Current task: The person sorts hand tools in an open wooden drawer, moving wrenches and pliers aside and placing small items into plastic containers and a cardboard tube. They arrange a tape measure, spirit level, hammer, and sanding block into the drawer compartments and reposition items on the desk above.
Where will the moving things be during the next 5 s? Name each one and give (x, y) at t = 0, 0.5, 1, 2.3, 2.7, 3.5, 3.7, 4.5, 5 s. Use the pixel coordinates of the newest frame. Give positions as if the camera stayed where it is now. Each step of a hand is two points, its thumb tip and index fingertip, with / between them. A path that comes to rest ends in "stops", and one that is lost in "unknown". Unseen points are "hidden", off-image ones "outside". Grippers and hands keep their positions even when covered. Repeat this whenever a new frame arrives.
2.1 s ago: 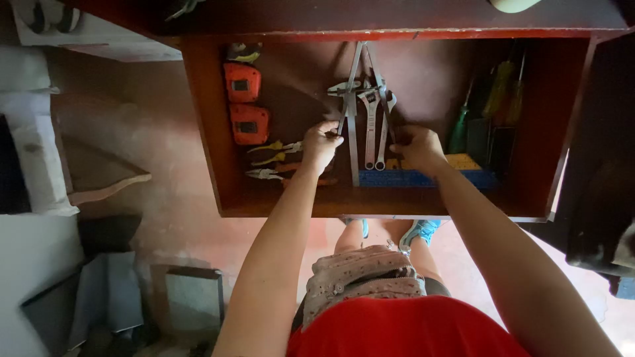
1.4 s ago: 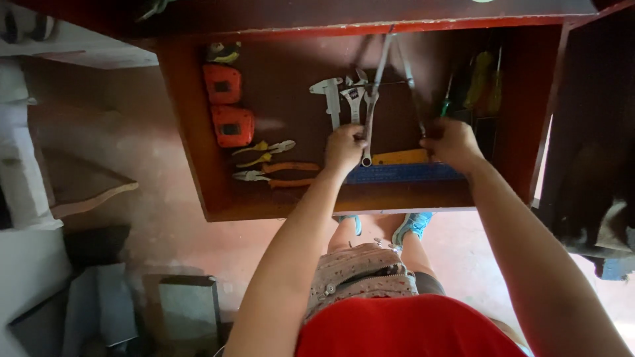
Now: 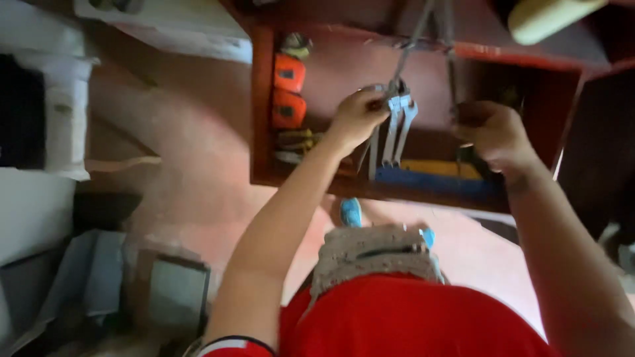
large metal divider compass: (427, 74) (449, 51) (436, 62) (532, 3) stops
clear plastic tube with blue cap: hidden outside outside outside outside outside outside (412, 47) (312, 137)
left hand: (389, 113)/(394, 104) (390, 84)/(390, 93) (370, 93)/(377, 80) (419, 115)/(417, 84) (601, 189)/(633, 46) (489, 160)/(492, 91) (471, 150)/(469, 82) (332, 131)/(350, 113) (290, 121)/(331, 121)
right hand: (458, 129)/(458, 115) (475, 108)/(477, 111) (483, 122)/(486, 116) outside outside unknown

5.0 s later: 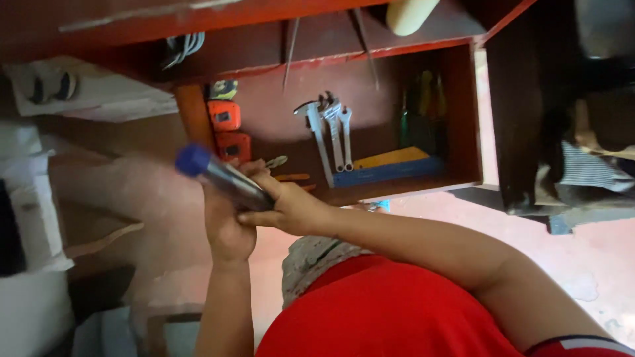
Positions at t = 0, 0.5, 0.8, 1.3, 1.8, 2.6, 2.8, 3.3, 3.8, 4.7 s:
clear plastic tube with blue cap: (228, 181) (272, 191) (319, 174) (326, 199) (282, 230) (282, 203) (304, 206) (326, 187) (443, 125) (451, 107)
pale yellow cylindrical cup: (411, 14) (411, 14) (411, 14) (411, 14) (411, 14) (411, 14) (432, 16) (455, 108) (453, 139) (415, 140)
left hand: (200, 176)/(237, 165) (296, 213)/(284, 182) (338, 201)/(335, 168) (351, 206)/(337, 185) (304, 236)/(296, 218) (313, 207)/(291, 190) (324, 219)/(309, 193) (361, 196)/(329, 169) (448, 156)/(433, 111) (434, 128)/(430, 80)
right hand: (237, 223)/(238, 187) (309, 229)/(288, 202) (341, 201)/(331, 186) (349, 207)/(353, 200) (352, 189)/(356, 188) (399, 124)/(425, 97) (402, 33)/outside (425, 119)/(453, 81) (402, 160)/(434, 110) (384, 177)/(396, 121)

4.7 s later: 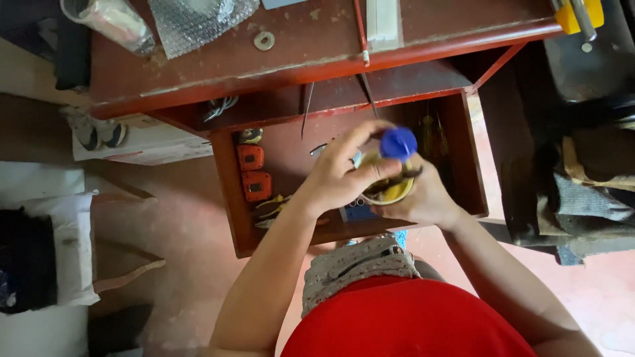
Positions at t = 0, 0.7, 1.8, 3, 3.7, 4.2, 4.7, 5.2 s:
clear plastic tube with blue cap: (393, 159) outside outside outside outside outside outside (531, 87)
pale yellow cylindrical cup: (387, 180) (533, 17) outside outside outside outside outside (484, 31)
small clear case with red label: outside outside outside (402, 119) (318, 110) (480, 71) outside outside
small clear plastic case: outside outside hidden (447, 101) (363, 107) (487, 86) outside outside
left hand: (400, 171)/(396, 133) (381, 82)/(380, 56) (371, 50)/(360, 30) (400, 145)/(403, 141) (354, 143)/(344, 119) (467, 108)/(467, 63) (466, 5)/outside (525, 43)/outside
right hand: (372, 212)/(380, 164) (479, 70)/outside (450, 14)/outside (506, 115)/(440, 130) (393, 139)/(372, 155) (466, 105)/(476, 55) outside outside

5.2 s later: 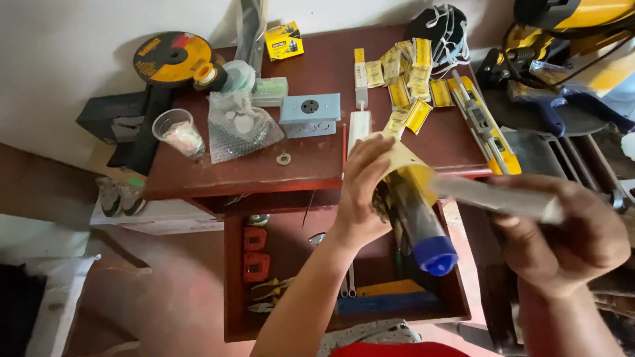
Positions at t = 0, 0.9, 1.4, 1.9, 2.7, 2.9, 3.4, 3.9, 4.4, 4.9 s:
clear plastic tube with blue cap: (418, 224) (418, 241) (417, 248) (406, 166) (419, 99) (424, 95) (434, 92) (431, 87) (434, 95) (436, 96)
pale yellow cylindrical cup: (402, 178) (388, 202) (385, 197) (388, 172) (404, 129) (407, 126) (410, 122) (407, 116) (407, 121) (411, 121)
small clear case with red label: (493, 196) (382, 208) (422, 211) (388, 165) hidden hidden hidden (407, 93) (408, 99) (410, 100)
small clear plastic case: (496, 204) (391, 212) (427, 216) hidden hidden hidden hidden hidden hidden hidden
clear bit case with green insert: (269, 91) (269, 91) (269, 91) (269, 91) (269, 91) (269, 91) (269, 91) (266, 90) (281, 80) (305, 68)
left hand: (432, 186)/(392, 158) (402, 207)/(373, 177) (411, 209)/(373, 186) (417, 193)/(385, 146) (409, 151)/(404, 85) (408, 151)/(398, 87) (343, 175)/(326, 149) (254, 100)/(260, 81) (266, 98)/(278, 72) (302, 98)/(285, 38)
right hand: (510, 221)/(559, 190) (434, 217)/(399, 185) (441, 237)/(466, 209) (418, 182)/(397, 139) (386, 152)/(402, 110) (386, 147)/(404, 108) (387, 151)/(419, 114) (396, 145)/(432, 92) (393, 152)/(424, 108) (395, 151)/(428, 108)

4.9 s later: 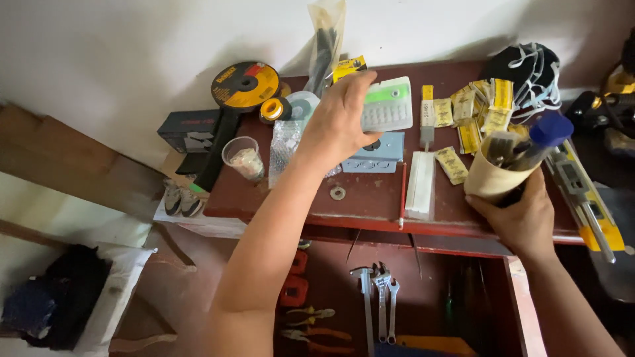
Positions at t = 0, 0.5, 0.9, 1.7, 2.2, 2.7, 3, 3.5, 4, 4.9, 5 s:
clear plastic tube with blue cap: (536, 147) (540, 140) (545, 138) hidden hidden hidden hidden hidden hidden hidden hidden
pale yellow cylindrical cup: (498, 171) (500, 164) (503, 153) stops
clear bit case with green insert: (385, 105) (386, 181) (362, 184) stops
red wooden drawer with hand tools: (387, 307) (387, 307) (387, 307) (381, 278) (385, 277) (385, 262) (384, 257) (383, 239) (384, 235) (379, 231) (384, 230)
left hand: (374, 133)/(370, 75) (376, 198)/(373, 149) (359, 203)/(344, 164) (267, 329)/(281, 330) (283, 324)/(278, 319) (286, 287)/(283, 288) (286, 281)/(283, 282) (293, 243)/(292, 236) (277, 225)/(282, 230) (279, 225)/(277, 224) (277, 220)/(281, 219)
right hand: (474, 201)/(521, 158) (480, 201)/(540, 154) (463, 319)/(484, 288) outside/(447, 356) (465, 348)/(454, 352) (458, 312)/(449, 317) (460, 304)/(450, 309) (446, 265)/(437, 250) (476, 238)/(458, 240) (479, 239)/(464, 228) (492, 242)/(487, 243)

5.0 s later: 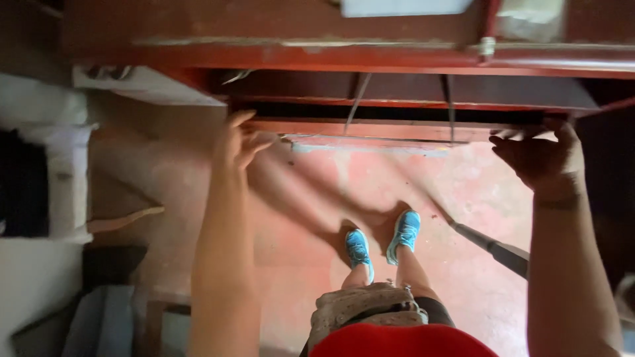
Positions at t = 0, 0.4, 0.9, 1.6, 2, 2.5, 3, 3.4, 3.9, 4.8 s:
clear plastic tube with blue cap: hidden hidden hidden hidden hidden hidden hidden hidden (540, 206) (457, 204)
pale yellow cylindrical cup: hidden hidden hidden hidden hidden hidden outside outside (506, 199) (452, 193)
red wooden drawer with hand tools: (399, 119) (386, 127) (402, 118) (390, 120) stops
empty dark wooden drawer: hidden hidden hidden (369, 158) (381, 156) (373, 173) (363, 183) (365, 180) (370, 161) (370, 161)
left hand: (247, 117)/(252, 115) (218, 130)/(222, 127) (226, 127)/(231, 118) (289, 158)/(296, 162) (300, 160)/(310, 163) (301, 210)/(310, 223) (320, 218)/(323, 219) (323, 215)/(326, 220) (353, 213)/(339, 210) (437, 199)/(434, 190)
right hand: (549, 124)/(539, 126) (529, 124)/(539, 125) (577, 128)/(552, 104) (408, 173)/(416, 171) (418, 174)/(423, 167) (415, 227)/(419, 212) (581, 107)/(627, 70) outside (490, 212)/(554, 170) (454, 214)/(490, 198)

